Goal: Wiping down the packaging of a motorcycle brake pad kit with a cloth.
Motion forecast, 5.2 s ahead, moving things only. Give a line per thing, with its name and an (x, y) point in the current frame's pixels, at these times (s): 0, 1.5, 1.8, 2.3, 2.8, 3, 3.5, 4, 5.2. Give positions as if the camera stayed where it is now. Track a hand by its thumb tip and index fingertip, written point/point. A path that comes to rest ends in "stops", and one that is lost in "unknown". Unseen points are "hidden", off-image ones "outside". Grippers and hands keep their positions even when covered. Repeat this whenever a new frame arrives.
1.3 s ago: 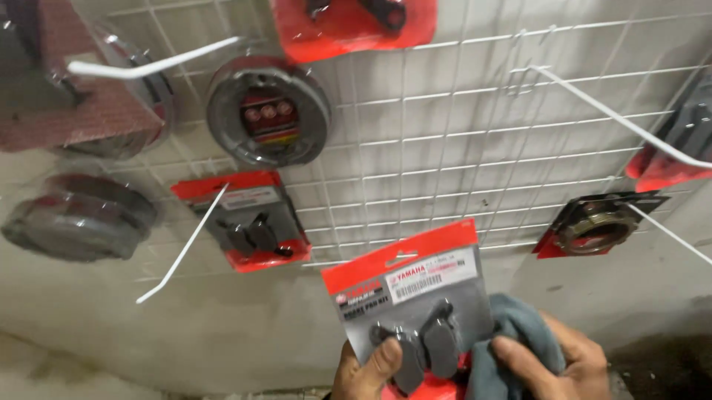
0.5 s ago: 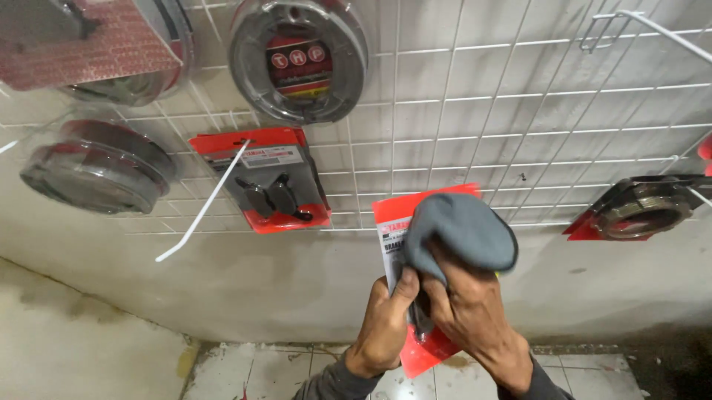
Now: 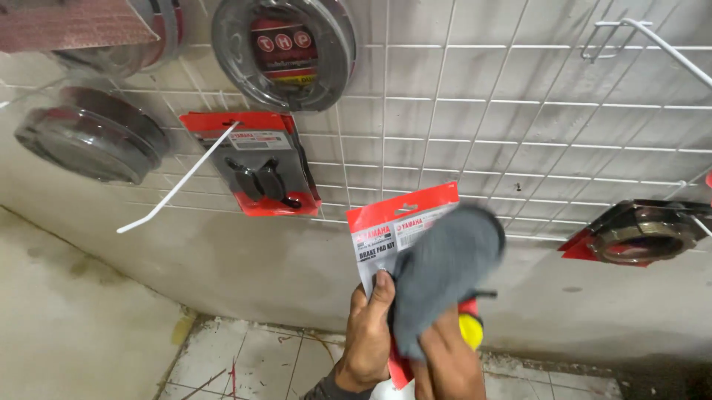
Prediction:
red and grey Yamaha brake pad kit package: (409, 283) (391, 263) (403, 252) (418, 244) (408, 244) (399, 244) (406, 246) (386, 234) (358, 268)
grey and yellow cloth: (443, 276) (431, 254) (435, 245) (448, 258) (436, 268) (426, 272) (437, 280) (504, 308) (420, 285)
left hand: (382, 276)/(406, 274) (365, 257)/(388, 251) (382, 255)/(404, 244) (398, 246)/(411, 227) (387, 246)/(406, 238) (383, 246)/(408, 237) (385, 250)/(409, 237) (354, 231)/(382, 233) (317, 258)/(349, 248)
right hand: (423, 315)/(418, 282) (404, 299)/(401, 266) (418, 298)/(416, 261) (433, 281)/(432, 254) (421, 284)/(420, 256) (418, 286)/(418, 257) (423, 295)/(425, 261) (518, 291)/(516, 265) (416, 278)/(417, 270)

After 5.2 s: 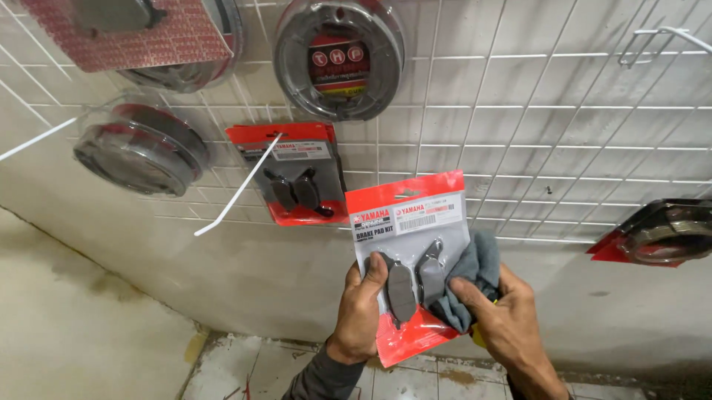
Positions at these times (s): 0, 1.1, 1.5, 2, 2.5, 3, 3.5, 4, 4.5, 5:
red and grey Yamaha brake pad kit package: (412, 267) (435, 298) (437, 299) (433, 302) (434, 302) (434, 303) (447, 310) (448, 313) stops
grey and yellow cloth: (469, 283) (478, 289) (478, 301) (482, 315) (476, 303) (480, 307) (487, 306) (489, 307) (487, 318) (484, 308)
left hand: (377, 255)/(402, 249) (406, 276)/(427, 276) (406, 274)/(428, 276) (401, 276)/(420, 281) (410, 279)/(429, 279) (410, 282)/(427, 284) (424, 289)/(441, 292) (426, 290)/(441, 294) (420, 289)/(437, 294) (425, 296)/(438, 299)
right hand: (466, 276)/(465, 270) (457, 271)/(459, 266) (452, 292)/(454, 281) (467, 301)/(467, 289) (459, 294)/(461, 286) (464, 334)/(470, 298) (469, 308)/(471, 295) (472, 306)/(478, 301) (470, 314)/(474, 311) (467, 308)/(473, 308)

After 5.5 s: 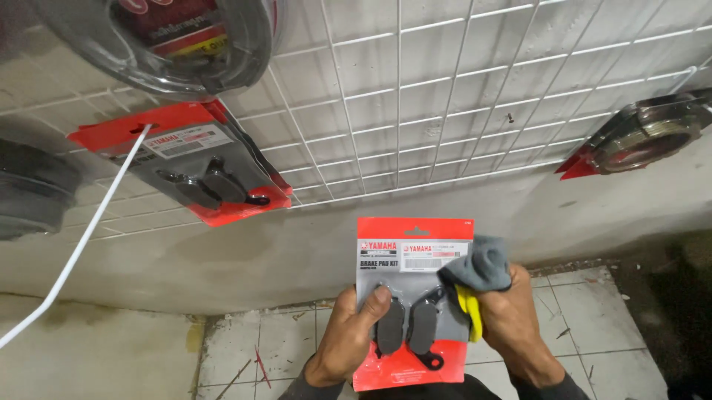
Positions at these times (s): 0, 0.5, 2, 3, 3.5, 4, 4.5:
red and grey Yamaha brake pad kit package: (412, 303) (414, 311) (387, 290) (423, 307) (412, 307) (345, 251) (382, 243)
grey and yellow cloth: (476, 276) (475, 234) (449, 295) (467, 286) (458, 294) (489, 271) (425, 199)
left hand: (384, 289)/(405, 282) (384, 296)/(403, 292) (361, 281)/(377, 269) (397, 294)/(414, 285) (386, 294)/(404, 288) (312, 260)/(331, 239) (348, 243)/(383, 233)
right hand: (462, 272)/(455, 263) (455, 242)/(451, 233) (429, 304)/(436, 303) (447, 295)/(456, 298) (440, 296)/(446, 293) (469, 281)/(481, 258) (395, 313)/(394, 258)

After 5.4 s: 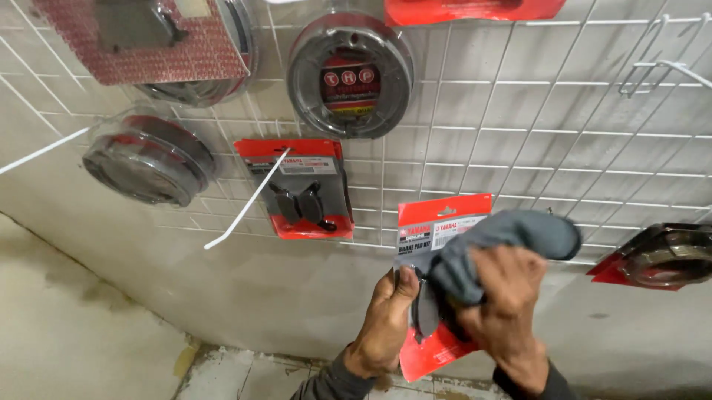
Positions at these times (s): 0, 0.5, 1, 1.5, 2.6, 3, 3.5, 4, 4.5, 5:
red and grey Yamaha brake pad kit package: (443, 287) (448, 277) (446, 291) (450, 285) (450, 300) (451, 305) (448, 294) (433, 296) (426, 290) (409, 279)
grey and yellow cloth: (495, 250) (481, 275) (463, 273) (464, 234) (450, 258) (422, 285) (441, 286) (474, 271) (504, 246) (495, 339)
left hand: (409, 265)/(434, 262) (412, 256)/(437, 268) (412, 264)/(433, 279) (434, 280)/(448, 270) (435, 328)/(441, 275) (434, 333)/(444, 288) (426, 323)/(432, 270) (421, 325)/(426, 282) (415, 321)/(424, 290) (406, 307)/(407, 276)
right hand: (443, 301)/(455, 262) (507, 263)/(532, 244) (460, 282)/(458, 250) (455, 266)/(448, 234) (445, 303)/(423, 267) (437, 299)/(417, 267) (440, 306)/(426, 275) (459, 314)/(447, 286) (491, 266)/(476, 239) (484, 356)/(468, 319)

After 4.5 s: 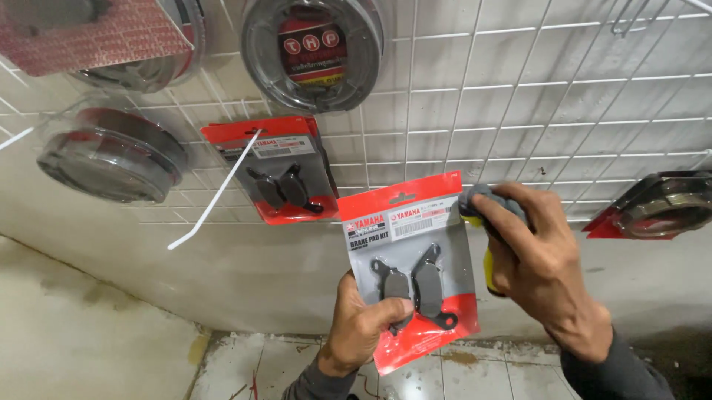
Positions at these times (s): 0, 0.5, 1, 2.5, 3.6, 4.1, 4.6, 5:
red and grey Yamaha brake pad kit package: (412, 272) (394, 262) (428, 281) (410, 302) (429, 270) (460, 268) (474, 273) (457, 275)
grey and yellow cloth: (489, 222) (484, 318) (478, 245) (512, 256) (464, 282) (484, 246) (491, 260) (499, 218)
left hand: (401, 306)/(410, 273) (393, 292)/(393, 259) (416, 311)/(419, 265) (387, 327)/(381, 243) (415, 301)/(420, 256) (431, 299)/(444, 244) (450, 303)/(445, 210) (433, 298)/(432, 210)
right hand: (477, 244)/(459, 217) (475, 335)/(456, 299) (455, 263)/(445, 229) (499, 254)/(485, 219) (475, 298)/(468, 252) (473, 269)/(466, 227) (459, 267)/(445, 224) (495, 208)/(500, 149)

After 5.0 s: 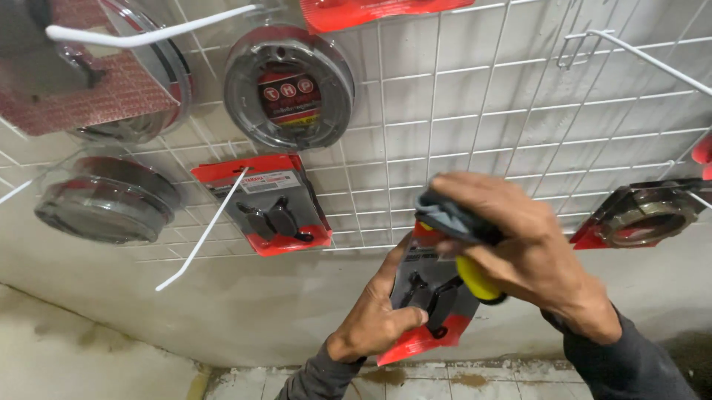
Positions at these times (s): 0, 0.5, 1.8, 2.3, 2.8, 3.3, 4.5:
red and grey Yamaha brake pad kit package: (438, 292) (401, 284) (404, 268) (425, 279) (435, 292) (438, 298) (403, 295)
grey and yellow cloth: (462, 236) (521, 242) (447, 286) (440, 272) (462, 260) (472, 264) (496, 246)
left hand: (418, 317)/(410, 231) (383, 309)/(372, 243) (398, 296)/(394, 251) (413, 305)/(412, 258) (424, 322)/(425, 265) (424, 326)/(422, 253) (387, 317)/(390, 275)
right hand: (458, 227)/(455, 174) (492, 238)/(493, 204) (442, 285)/(440, 257) (450, 288)/(432, 263) (424, 311)/(407, 289) (423, 307)/(400, 280) (478, 236)/(500, 205)

